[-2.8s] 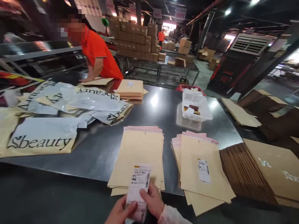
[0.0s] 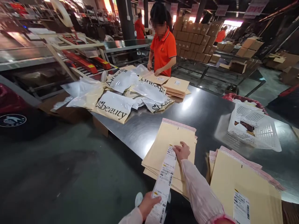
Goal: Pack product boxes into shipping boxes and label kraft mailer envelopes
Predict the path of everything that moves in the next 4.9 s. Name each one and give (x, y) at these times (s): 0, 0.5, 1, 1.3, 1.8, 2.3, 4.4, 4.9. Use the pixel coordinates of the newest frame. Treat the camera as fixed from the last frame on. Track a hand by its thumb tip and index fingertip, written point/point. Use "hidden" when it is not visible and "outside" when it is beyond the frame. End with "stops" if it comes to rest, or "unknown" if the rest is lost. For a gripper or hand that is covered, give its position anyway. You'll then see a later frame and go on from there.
strip of white shipping labels: (163, 185) (166, 191) (170, 198) (163, 186) (158, 187) (154, 198) (153, 186) (152, 189)
kraft mailer envelope: (170, 151) (194, 153) (243, 198) (243, 198) (243, 198) (243, 198) hidden hidden
kraft mailer envelope: hidden (171, 153) (171, 153) (171, 153) (171, 153) hidden (240, 198) (240, 198)
kraft mailer envelope: hidden hidden hidden hidden hidden (156, 150) (166, 155) (166, 152)
right hand: (174, 147)/(178, 144) (214, 160)/(217, 160) unknown

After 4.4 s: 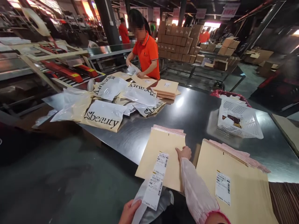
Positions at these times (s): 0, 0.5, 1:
kraft mailer envelope: (162, 157) (162, 154) (209, 161)
right hand: (177, 148)/(184, 148) (180, 146)/(183, 146) (233, 152)/(235, 152)

